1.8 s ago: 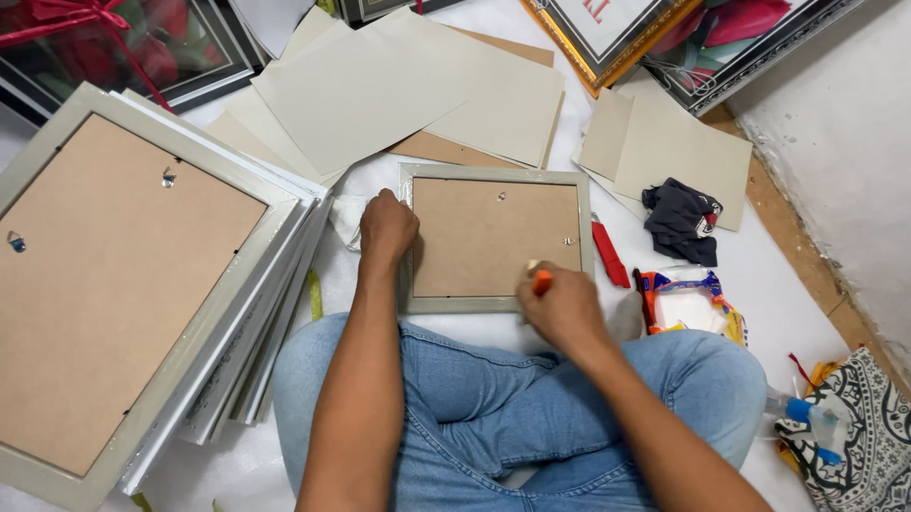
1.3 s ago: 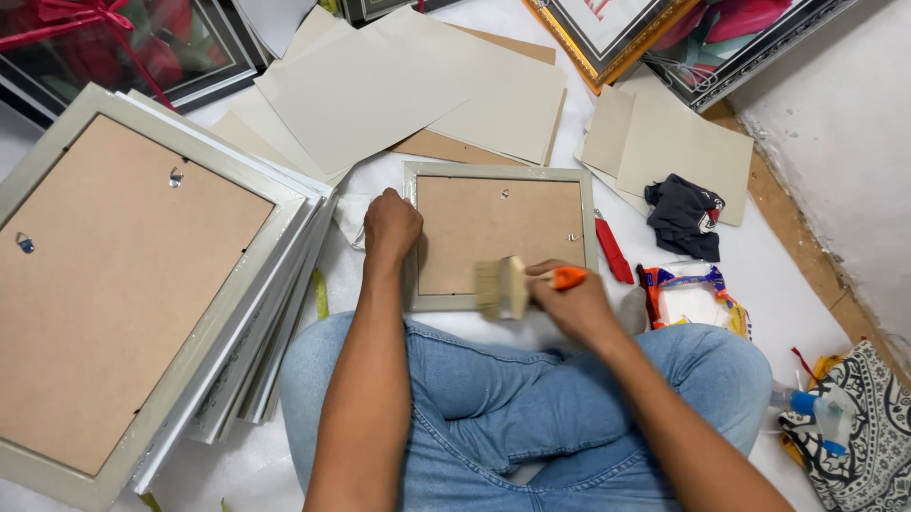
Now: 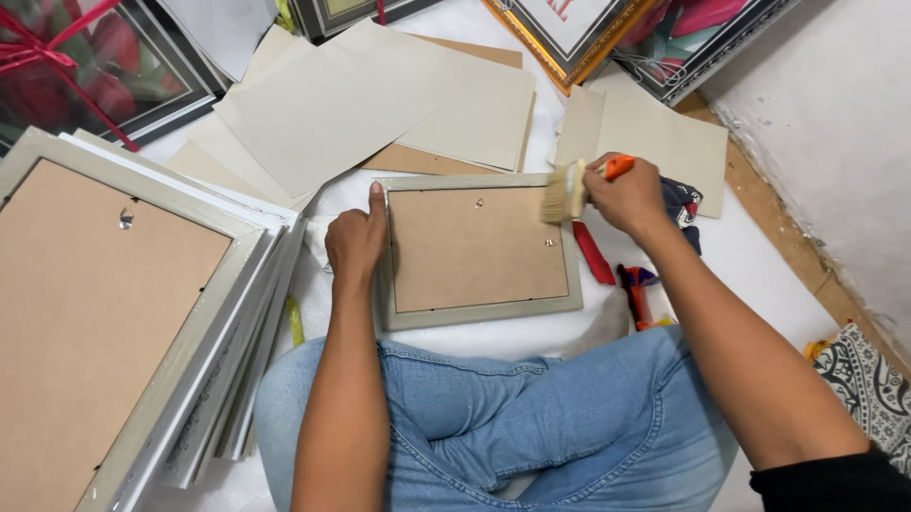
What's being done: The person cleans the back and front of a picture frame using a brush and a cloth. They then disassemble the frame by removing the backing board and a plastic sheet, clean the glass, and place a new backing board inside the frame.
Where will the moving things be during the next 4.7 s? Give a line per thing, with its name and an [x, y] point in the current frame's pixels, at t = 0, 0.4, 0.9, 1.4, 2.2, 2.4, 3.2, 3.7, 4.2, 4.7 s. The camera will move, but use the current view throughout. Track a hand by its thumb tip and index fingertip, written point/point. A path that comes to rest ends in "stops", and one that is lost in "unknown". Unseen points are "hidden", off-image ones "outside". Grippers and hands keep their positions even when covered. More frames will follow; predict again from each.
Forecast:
wooden paintbrush with orange tip: [582, 186] [597, 254] [501, 297] [520, 290] [519, 280] [604, 258] [554, 203] [592, 256] [691, 199] [693, 201]
left hand: [377, 186]/[379, 238] [380, 193]/[375, 238] [384, 193]/[378, 237] [395, 205]/[375, 234] [393, 206]/[379, 232] [388, 208]/[379, 229] [379, 189]/[381, 233] [386, 193]/[384, 232] [393, 199]/[387, 240] [397, 202]/[378, 227]
right hand: [592, 180]/[585, 174] [592, 245]/[595, 243] [478, 310]/[487, 304] [532, 287]/[525, 275] [521, 282]/[514, 268] [603, 260]/[601, 249] [562, 201]/[555, 191] [589, 246]/[586, 246] [675, 203]/[675, 182] [606, 236]/[643, 203]

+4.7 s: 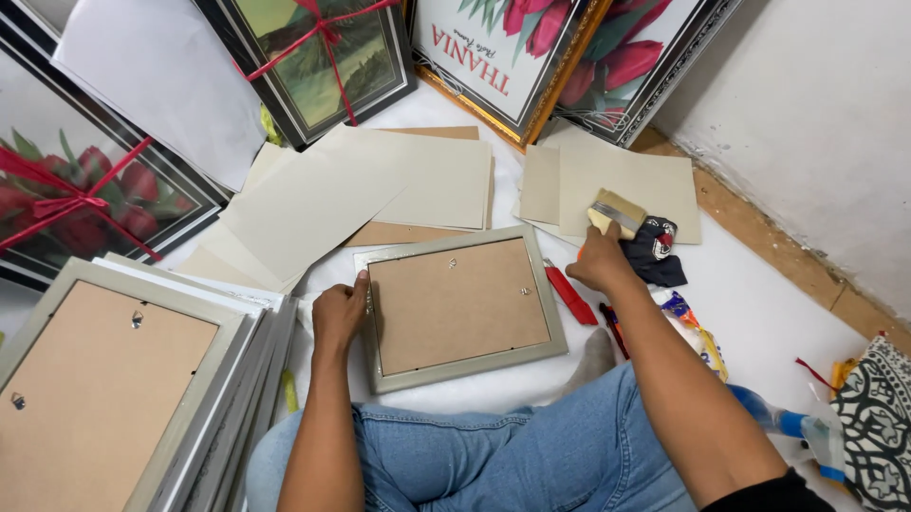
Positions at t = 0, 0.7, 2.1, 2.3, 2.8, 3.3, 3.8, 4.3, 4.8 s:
small white picture frame with brown backing: [460, 306] [451, 294] [457, 287] [487, 281] [489, 286] [442, 265] [346, 273] stops
red utility knife: [569, 294] [569, 294] [569, 294] hidden hidden hidden [527, 260] [515, 256] [522, 279]
left hand: [364, 275]/[357, 300] [346, 302]/[339, 320] [356, 301]/[348, 317] [387, 287]/[381, 309] [417, 300]/[395, 322] [502, 294]/[427, 234] [304, 294]/[300, 249] [299, 291]/[304, 246] [287, 294]/[294, 252]
right hand: [564, 270]/[594, 234] [515, 302]/[534, 288] [538, 255]/[544, 242] [561, 235]/[560, 226] [580, 237]/[563, 229] [506, 269]/[467, 244] [529, 281]/[544, 258] [515, 267]/[519, 262] [534, 282]/[540, 276]

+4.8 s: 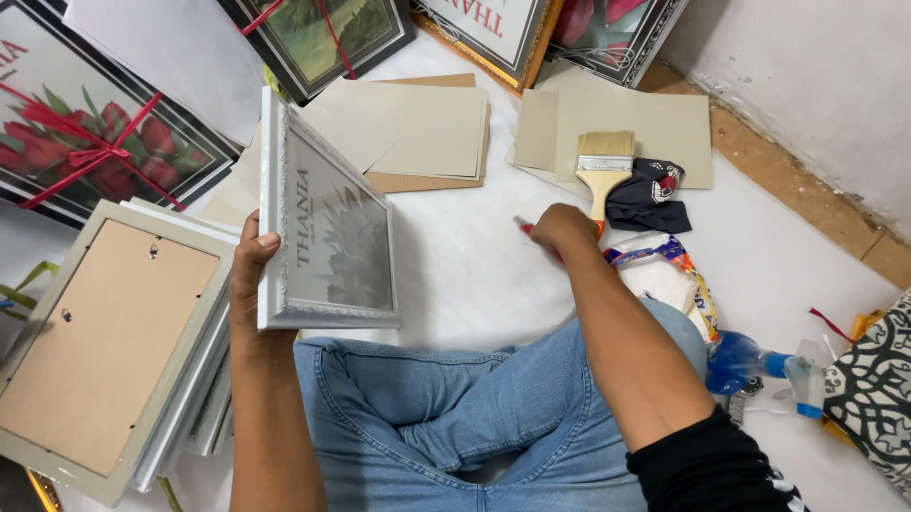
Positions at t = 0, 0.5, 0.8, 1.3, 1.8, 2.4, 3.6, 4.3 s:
small white picture frame with brown backing: [333, 225] [334, 221] [335, 223] [333, 234] [328, 232] [333, 234] [363, 236] [379, 236]
wooden paintbrush with orange tip: [604, 171] [608, 162] [628, 151] [360, 279] [443, 291] [383, 174] [499, 228] [499, 228]
red utility knife: [537, 236] [571, 242] stops
dark cloth with red and white print: [649, 196] [649, 196] [649, 196] [649, 196] [649, 196] [649, 196] [649, 196] [722, 209]
left hand: [272, 244]/[283, 207] [271, 243]/[283, 201] [279, 245]/[289, 205] [280, 249]/[290, 214] [269, 251]/[282, 211] [291, 248]/[302, 212] [305, 247]/[311, 212] [328, 250]/[317, 202]
right hand: [543, 236]/[552, 230] [598, 210]/[626, 189] [606, 188]/[629, 180] [399, 289]/[385, 264] [463, 297]/[463, 281] [428, 194]/[421, 176] [697, 286]/[706, 267] [696, 245]/[711, 248]

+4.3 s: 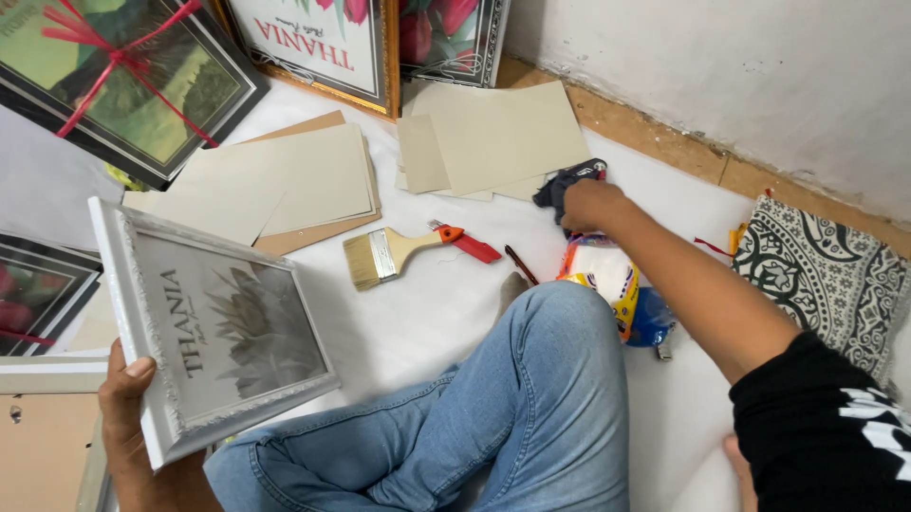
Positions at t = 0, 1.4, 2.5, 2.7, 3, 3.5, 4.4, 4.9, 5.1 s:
small white picture frame with brown backing: [221, 324] [219, 339] [224, 337] [225, 344] [196, 352] [172, 357] [167, 355] [182, 344] [185, 353]
dark cloth with red and white print: [572, 189] [639, 216] [633, 217] [614, 230] [354, 312] [313, 382] [267, 303] [194, 400] [209, 362]
blue spray bottle: [652, 316] [682, 275] [671, 276] stops
left hand: [143, 368]/[143, 307] [133, 380]/[144, 320] [168, 394]/[173, 332] [191, 366]/[188, 328] [176, 363]/[176, 335] [154, 372]/[159, 337] [158, 375]/[169, 336] [170, 371]/[179, 344] [163, 376]/[167, 346]
right hand: [571, 222]/[586, 221] [692, 259]/[718, 207] [582, 240]/[602, 201] [583, 215]/[583, 217] [378, 290]/[344, 267] [298, 386]/[304, 372] [272, 306]/[284, 300] [227, 423]/[204, 386] [239, 435]/[215, 397]

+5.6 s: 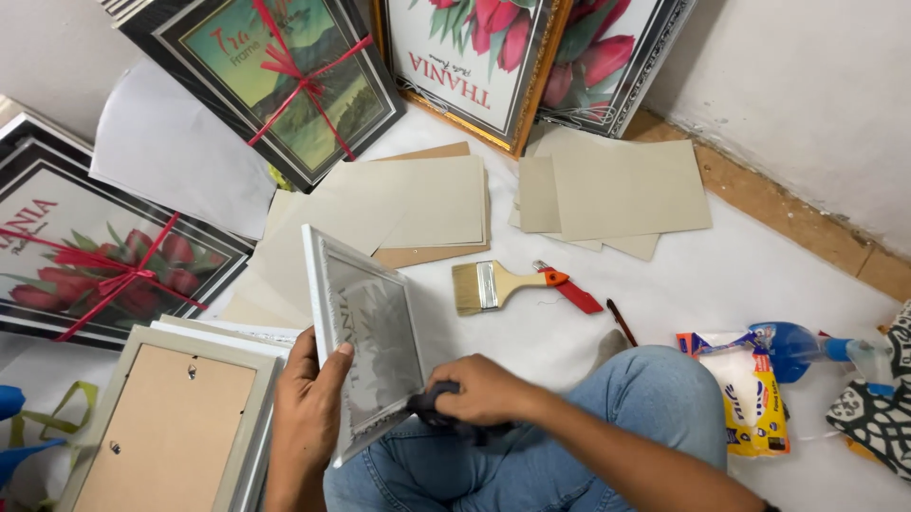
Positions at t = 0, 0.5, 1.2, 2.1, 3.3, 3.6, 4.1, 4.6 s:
small white picture frame with brown backing: [367, 341] [360, 342] [437, 321] [481, 297] [447, 307] [436, 308] [409, 303] [411, 312]
dark cloth with red and white print: [453, 408] [654, 296] [636, 297] stops
yellow and orange tissue pack: [739, 391] [739, 391] [739, 391] [739, 391] [739, 391] [739, 391] [739, 391] [701, 378]
left hand: [343, 352]/[336, 321] [341, 351]/[338, 327] [378, 334]/[359, 324] [400, 330]/[399, 338] [396, 322]/[385, 323] [404, 306]/[387, 273] [430, 304]/[401, 253] [430, 313]/[402, 263]
right hand: [444, 403]/[436, 406] [653, 312]/[660, 295] [477, 323]/[489, 289] [547, 276]/[556, 260] [481, 299]/[482, 276] [440, 322]/[453, 284] [542, 329]/[538, 305] [712, 390]/[727, 373]

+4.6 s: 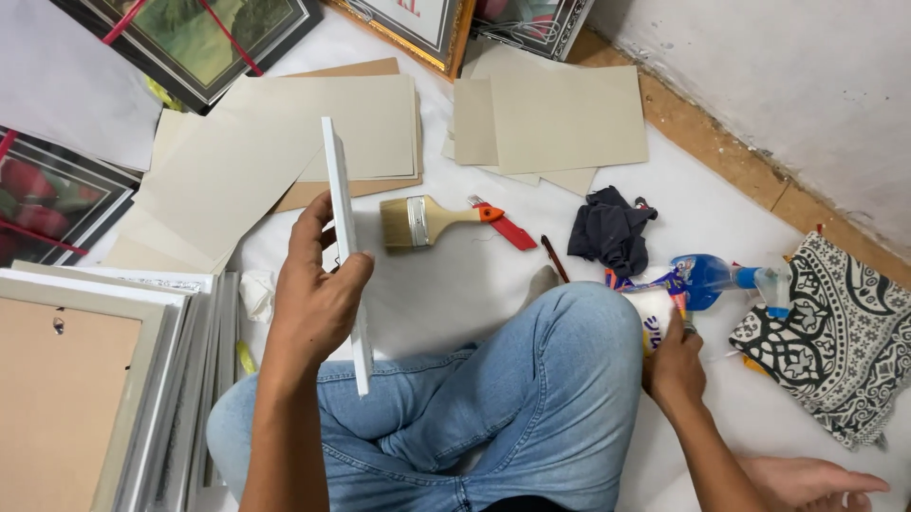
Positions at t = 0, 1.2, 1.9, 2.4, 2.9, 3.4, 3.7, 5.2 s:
small white picture frame with brown backing: [346, 256] [351, 254] [333, 266] [333, 267] [327, 268] [342, 270] stops
dark cloth with red and white print: [611, 230] [613, 214] [369, 313] [349, 223] [347, 230] [371, 225] [381, 293] [384, 293]
yellow and orange tissue pack: [655, 316] [635, 269] stops
left hand: [369, 257]/[334, 195] [374, 257]/[339, 192] [352, 267]/[325, 198] [360, 254]/[325, 192] [339, 269]/[311, 204] [341, 280]/[318, 206] [338, 280]/[314, 206] [342, 261]/[315, 205]
right hand: [661, 325]/[676, 308] [613, 229]/[631, 200] [379, 347]/[365, 300] [368, 251]/[356, 194] [346, 247]/[342, 211] [370, 213]/[364, 193] [374, 277]/[377, 272] [366, 262]/[377, 267]

